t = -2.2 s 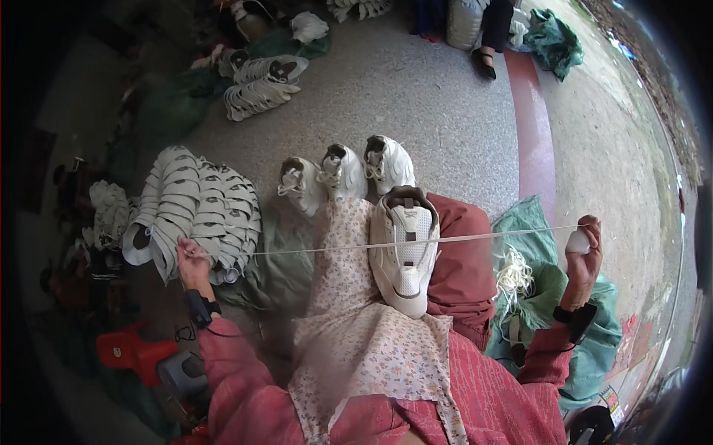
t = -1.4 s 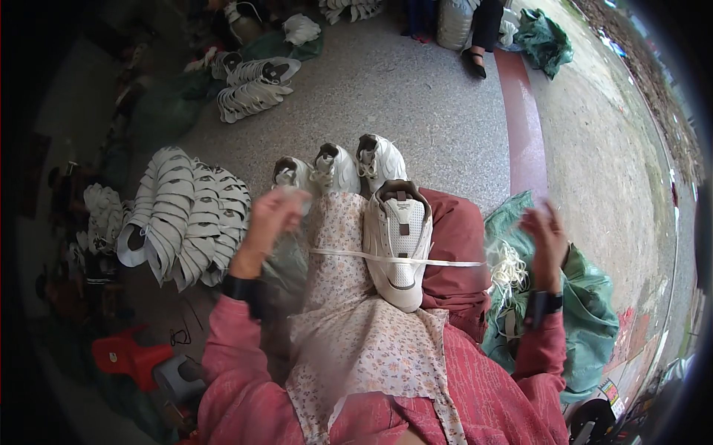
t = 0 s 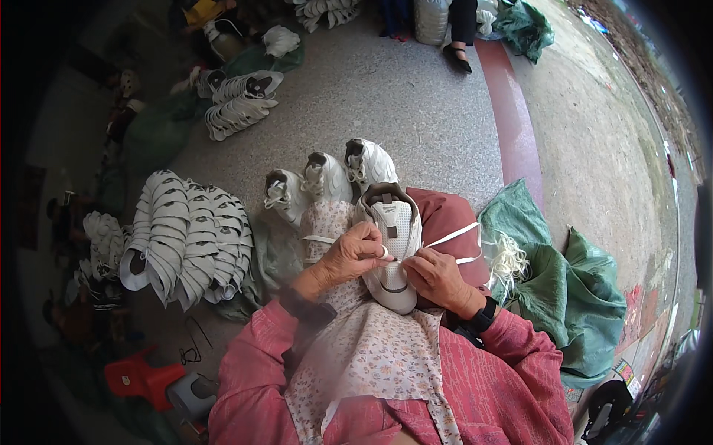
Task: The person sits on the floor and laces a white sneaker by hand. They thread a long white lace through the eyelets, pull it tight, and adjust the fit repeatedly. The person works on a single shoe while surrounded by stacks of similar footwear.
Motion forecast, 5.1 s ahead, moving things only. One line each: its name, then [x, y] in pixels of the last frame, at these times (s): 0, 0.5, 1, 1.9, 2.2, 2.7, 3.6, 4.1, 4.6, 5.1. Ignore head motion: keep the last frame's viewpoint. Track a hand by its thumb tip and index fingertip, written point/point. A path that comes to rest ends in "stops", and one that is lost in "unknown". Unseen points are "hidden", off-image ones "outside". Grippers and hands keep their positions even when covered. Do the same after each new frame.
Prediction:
long white shoelace: [414, 251] [400, 251] [398, 257] [373, 255] [363, 263] [408, 265] [394, 258] [397, 258] [394, 258] [407, 264]
left hand: [387, 265]/[379, 260] [384, 260]/[381, 252] [383, 264]/[379, 252] [309, 244]/[307, 241] [214, 270]/[208, 264] [366, 261]/[356, 261] [159, 296]/[162, 293] [143, 320]/[147, 312] [320, 247]/[325, 242] [398, 254]/[400, 248]
right hand: [410, 275]/[409, 266] [405, 266]/[402, 256] [408, 265]/[407, 256] [410, 265]/[402, 245] [422, 263]/[429, 256] [543, 267]/[532, 280] [580, 269]/[572, 260] [573, 272]/[571, 268] [485, 223]/[479, 221] [417, 267]/[417, 265]

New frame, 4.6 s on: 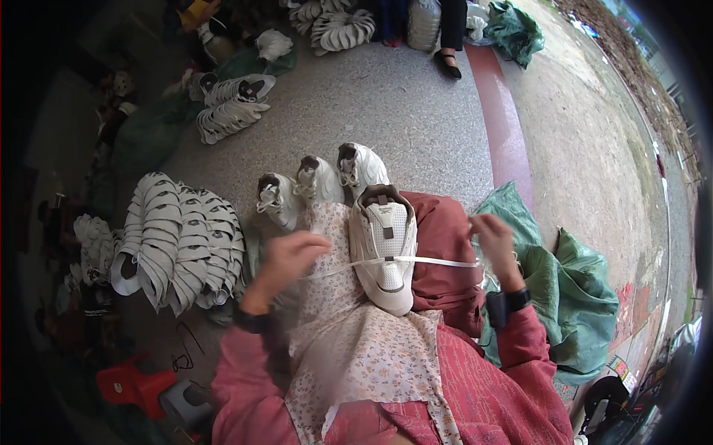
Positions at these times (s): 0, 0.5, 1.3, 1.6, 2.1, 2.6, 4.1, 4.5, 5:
long white shoelace: [389, 259] [401, 265] [403, 263] [403, 263] [401, 259] [375, 257] [405, 253] [404, 253] [388, 268]
left hand: [315, 250]/[320, 245] [392, 255]/[394, 249] [393, 254]/[394, 251] [395, 255]/[395, 249] [391, 244]/[392, 240] [213, 246]/[211, 232] [374, 252]/[370, 250] [368, 254]/[372, 240] [365, 276]/[365, 263]
right hand: [476, 224]/[470, 222] [410, 269]/[411, 267] [410, 263]/[406, 246] [408, 261]/[407, 243] [408, 255]/[411, 245] [412, 255]/[403, 244] [466, 231]/[462, 227] [390, 224]/[386, 216] [390, 230]/[388, 223]

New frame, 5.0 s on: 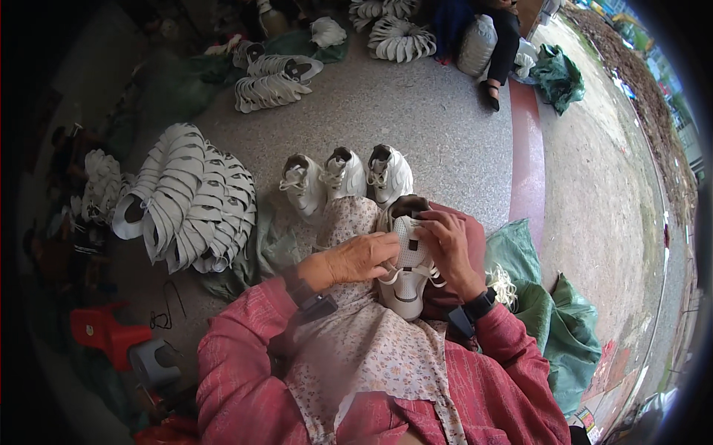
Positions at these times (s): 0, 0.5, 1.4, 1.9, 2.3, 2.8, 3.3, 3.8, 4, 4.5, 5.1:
long white shoelace: [412, 270] [399, 268] [431, 250] [408, 260] [410, 259] [410, 261] [410, 259] [417, 263] stops
left hand: [386, 273]/[390, 260] [386, 275]/[384, 263] [410, 275]/[407, 251] [405, 210]/[418, 185] [410, 205]/[425, 223] [406, 202]/[411, 226] [409, 211]/[413, 231] [407, 214]/[412, 230] [409, 212]/[416, 234] [411, 210]/[414, 234] [411, 238]/[411, 226]
right hand: [421, 235]/[420, 228] [401, 263]/[394, 264] [521, 174]/[515, 178] [429, 205]/[427, 201] [422, 203]/[418, 194] [421, 209]/[409, 200] [418, 211]/[408, 209] [417, 211]/[404, 209] [417, 209]/[404, 210] [417, 204]/[408, 204] [439, 179]/[433, 184]

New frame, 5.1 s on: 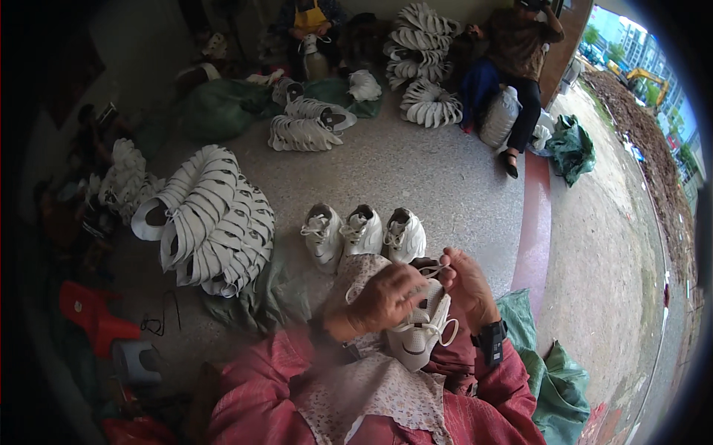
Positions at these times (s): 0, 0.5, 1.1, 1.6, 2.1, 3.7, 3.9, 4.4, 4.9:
long white shoelace: [428, 320] [422, 292] [461, 274] [478, 287] [478, 277] [433, 300] [432, 303] stops
left hand: [422, 299]/[424, 288] [417, 356]/[416, 348] [420, 364]/[410, 351] [407, 349]/[406, 349] [421, 313]/[426, 304] [404, 308]/[400, 306] [400, 317]/[404, 316] [396, 341]/[394, 333] [392, 334]/[393, 330]
right hand: [452, 249]/[446, 253] [472, 222]/[465, 223] [583, 116]/[569, 121] [659, 110]/[648, 104] [627, 109]/[606, 94] [413, 333]/[412, 327] [414, 336]/[413, 330] [428, 331]/[425, 326] [431, 334]/[432, 329]

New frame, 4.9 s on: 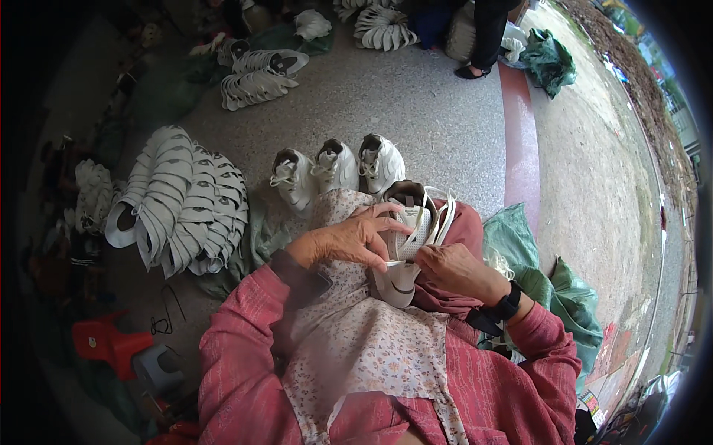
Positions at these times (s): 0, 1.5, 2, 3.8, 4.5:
long white shoelace: [421, 236] [463, 197] [455, 183] [412, 229] [413, 221]
left hand: [381, 274]/[382, 269] [409, 287]/[414, 209] [408, 282]/[414, 212] [399, 267]/[398, 265] [398, 262]/[401, 256]

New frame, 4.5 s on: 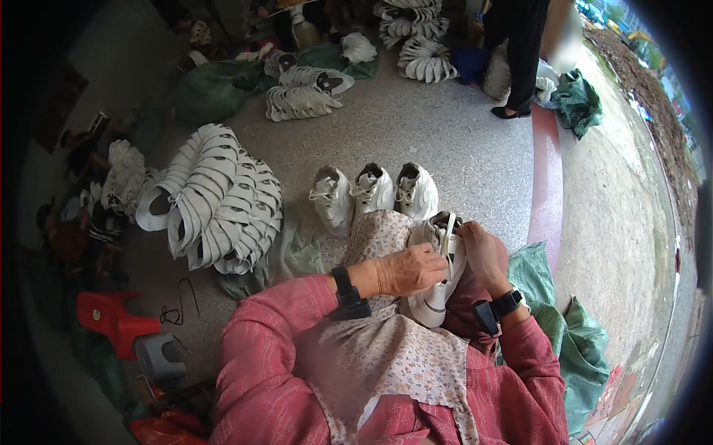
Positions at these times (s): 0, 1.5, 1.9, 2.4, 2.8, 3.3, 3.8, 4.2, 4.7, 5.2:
long white shoelace: [447, 247] [438, 262] [443, 251] [445, 247] [446, 247] [445, 249] [440, 256] [441, 254] [441, 258] [438, 259]
left hand: [431, 283]/[435, 278] [426, 288]/[415, 278] [428, 278]/[431, 268] [426, 277]/[427, 271] [428, 277]/[436, 269] [429, 277]/[434, 271] [417, 279]/[416, 273] [421, 264]/[425, 247] [430, 277]/[423, 274] [424, 275]/[424, 274]
right hand: [465, 229]/[463, 232] [443, 252]/[444, 243] [450, 270]/[450, 266] [449, 264]/[450, 260] [447, 265]/[448, 257] [446, 268]/[443, 249] [441, 273]/[441, 253] [441, 273]/[441, 257] stops

